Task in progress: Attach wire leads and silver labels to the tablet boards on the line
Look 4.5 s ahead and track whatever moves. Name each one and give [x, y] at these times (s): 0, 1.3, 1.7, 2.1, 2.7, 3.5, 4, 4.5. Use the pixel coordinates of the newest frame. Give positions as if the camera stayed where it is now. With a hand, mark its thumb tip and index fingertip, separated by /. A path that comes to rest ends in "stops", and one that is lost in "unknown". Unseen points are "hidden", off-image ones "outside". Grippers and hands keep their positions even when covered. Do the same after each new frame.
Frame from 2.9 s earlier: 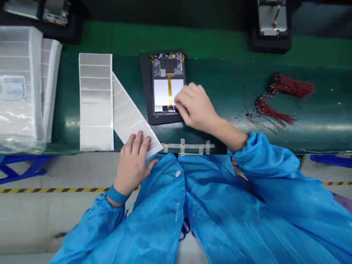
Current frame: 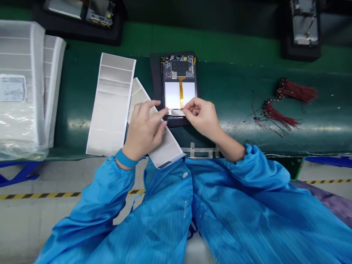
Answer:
open tablet on black foam tray: [180, 87] [180, 87] [180, 87] [180, 87] [180, 87] [234, 20] [248, 11] [248, 11]
left hand: [165, 121]/[167, 110] [169, 124]/[173, 112] [168, 123]/[173, 111] [170, 124]/[175, 112] [172, 129]/[175, 113] [156, 47]/[135, 18] unknown
right hand: [185, 111]/[185, 112] [186, 112]/[181, 103] [187, 111]/[181, 103] [186, 112]/[181, 102] [207, 111]/[205, 106] [218, 58]/[223, 37] [291, 98]/[280, 96] [251, 116]/[246, 119]

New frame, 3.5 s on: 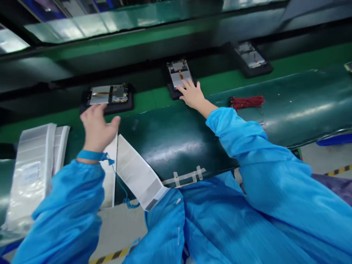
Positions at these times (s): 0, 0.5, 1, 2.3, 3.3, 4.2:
open tablet on black foam tray: [180, 76] [188, 68] stops
open tablet on black foam tray: [108, 95] hidden hidden [184, 143] stops
thin black wire lead: hidden hidden hidden [188, 168] [192, 170] [195, 174]
right hand: [179, 100]/[177, 88] [234, 116]/[228, 116] [217, 135]/[216, 137] [195, 166]/[196, 168] [200, 170]/[200, 173] [198, 174]/[197, 177]

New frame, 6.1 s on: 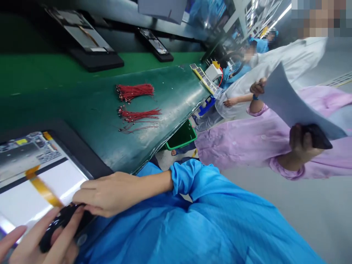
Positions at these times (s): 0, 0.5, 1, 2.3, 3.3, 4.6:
right hand: [86, 207]/[80, 207] [86, 199]/[80, 205] [92, 207]/[89, 207] [79, 193]/[85, 190] outside unknown

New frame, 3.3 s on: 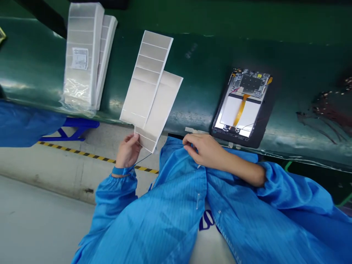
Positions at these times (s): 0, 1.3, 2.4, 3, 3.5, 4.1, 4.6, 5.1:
sheet of silver labels: [160, 110] [178, 97] [185, 76] stops
silver label: [145, 142] [184, 119] [231, 127] [227, 120] [230, 123] [240, 128] [231, 127] [229, 127]
left hand: [141, 135]/[133, 135] [183, 123]/[180, 122] [188, 119]/[187, 98] [220, 126]/[223, 126] [221, 126]/[227, 127] [224, 130]/[239, 120] [210, 132]/[227, 125] [210, 132]/[230, 127]
right hand: [187, 146]/[186, 147] [198, 122]/[193, 124] [238, 129]/[239, 132] [256, 123]/[253, 114] [257, 152]/[259, 157] [249, 128]/[248, 133] [239, 130]/[238, 134] [237, 131]/[237, 135]

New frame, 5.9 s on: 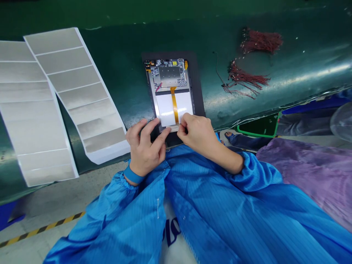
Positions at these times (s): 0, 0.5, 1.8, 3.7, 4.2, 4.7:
open tablet on black foam tray: [172, 94] [172, 94] [175, 96] outside stops
open tablet on black foam tray: hidden hidden outside outside [116, 64] [176, 97]
thin black wire lead: hidden hidden hidden hidden [242, 79] [223, 95]
left hand: [162, 141]/[171, 128] [172, 138]/[184, 124] [179, 139]/[185, 124] outside [125, 101]/[119, 106] [203, 147]/[203, 146]
right hand: [182, 126]/[182, 127] [189, 124]/[190, 127] [191, 75]/[188, 73] [155, 71]/[143, 60] [247, 80]/[241, 81] [209, 58]/[206, 60]

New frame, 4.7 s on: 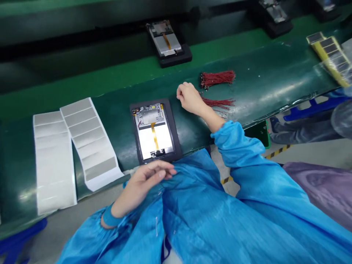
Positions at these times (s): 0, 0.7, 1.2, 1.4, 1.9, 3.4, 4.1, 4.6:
sheet of silver labels: [91, 144] [91, 144] [91, 144] [91, 144] [91, 144] [75, 166] stops
thin black wire lead: [188, 123] [158, 150] [162, 158] [166, 157] [171, 151] hidden hidden hidden
left hand: [167, 169]/[173, 167] [153, 153]/[153, 150] [154, 167]/[156, 162] [157, 167]/[163, 159] [167, 162]/[170, 158] [93, 196]/[79, 175] [89, 187]/[88, 183] [82, 188]/[87, 179]
right hand: [179, 97]/[177, 99] [163, 150]/[166, 153] [167, 156]/[169, 158] [167, 156]/[170, 159] [176, 153]/[172, 153] [108, 180]/[108, 171] [117, 172]/[107, 170] [119, 178]/[115, 183]

